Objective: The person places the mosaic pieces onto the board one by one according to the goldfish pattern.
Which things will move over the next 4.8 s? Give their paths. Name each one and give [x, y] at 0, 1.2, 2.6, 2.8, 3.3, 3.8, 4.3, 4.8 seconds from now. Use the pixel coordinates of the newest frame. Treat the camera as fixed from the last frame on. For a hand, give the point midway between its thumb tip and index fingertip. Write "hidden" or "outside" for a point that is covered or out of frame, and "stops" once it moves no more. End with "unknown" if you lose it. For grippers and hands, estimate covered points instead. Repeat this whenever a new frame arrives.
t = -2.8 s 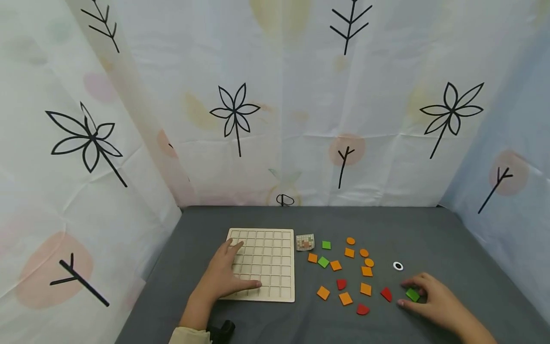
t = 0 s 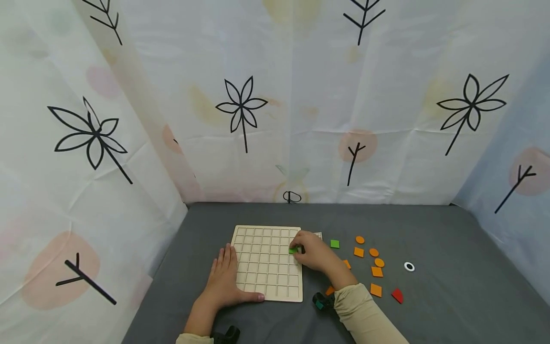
green square tile: [334, 244] [334, 244] [327, 234] [308, 237] [284, 250] stops
right hand: [291, 253] [319, 241] [327, 241] [309, 244] [283, 254] [282, 254] [299, 245] [327, 262]

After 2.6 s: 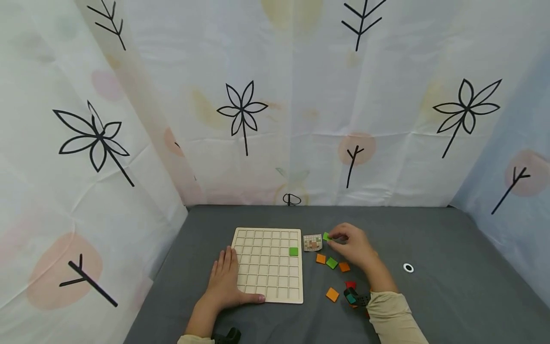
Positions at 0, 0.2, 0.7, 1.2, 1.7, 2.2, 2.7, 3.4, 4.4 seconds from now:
green square tile: [327, 236] [308, 239] [284, 252] stops
green square tile: [332, 263] [332, 263] [332, 263] [332, 263] [332, 263] [332, 263] [332, 263] [309, 246] [284, 243]
right hand: [327, 243] [309, 245] [283, 256] [282, 256] [299, 247] [327, 264] [330, 269] [310, 252] [283, 246]

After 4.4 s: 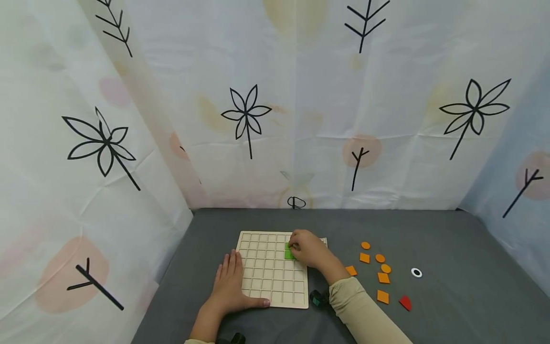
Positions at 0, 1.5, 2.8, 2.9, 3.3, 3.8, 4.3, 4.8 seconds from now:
orange square tile: [364, 258] [364, 258] [345, 248] [334, 248] [283, 262] [277, 264] stops
right hand: [288, 249] [359, 260] [345, 254] [334, 254] [282, 266] [275, 268] [277, 267] [279, 267]

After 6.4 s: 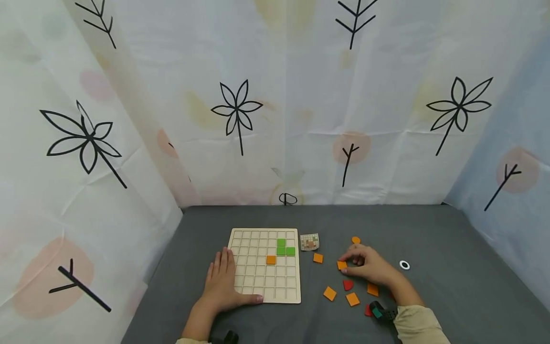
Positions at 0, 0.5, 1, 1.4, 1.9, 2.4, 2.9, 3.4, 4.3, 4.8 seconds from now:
orange square tile: [342, 266] [342, 262] [306, 253] [273, 268] [271, 270] stops
right hand: [341, 268] [342, 266] [304, 258] [270, 270] [267, 270] [270, 274] [270, 272] [303, 257] [317, 266] [315, 266]

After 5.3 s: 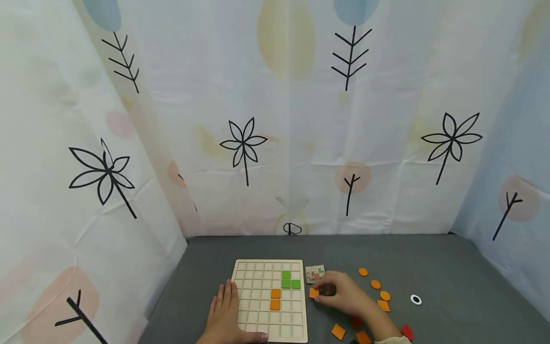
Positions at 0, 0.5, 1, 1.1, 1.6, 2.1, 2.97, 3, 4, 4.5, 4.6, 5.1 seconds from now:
orange square tile: [314, 293] [287, 307] [276, 314] stops
right hand: [312, 297] [285, 310] [274, 318] [274, 318] [274, 315] [273, 313] [288, 296] [289, 294] [372, 293] [378, 307] [378, 308] [358, 316]

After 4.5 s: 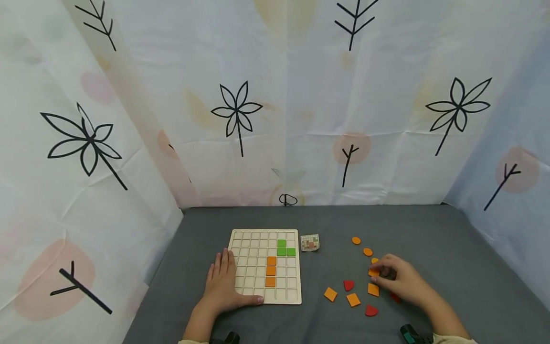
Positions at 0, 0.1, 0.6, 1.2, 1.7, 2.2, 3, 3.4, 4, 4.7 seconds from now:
red heart-shaped tile: [348, 285] [348, 285] [348, 285] [347, 285] [334, 278] [291, 278] [281, 281] stops
right hand: [369, 277] [369, 277] [350, 285] [340, 289] [327, 283] [286, 284] [276, 289] stops

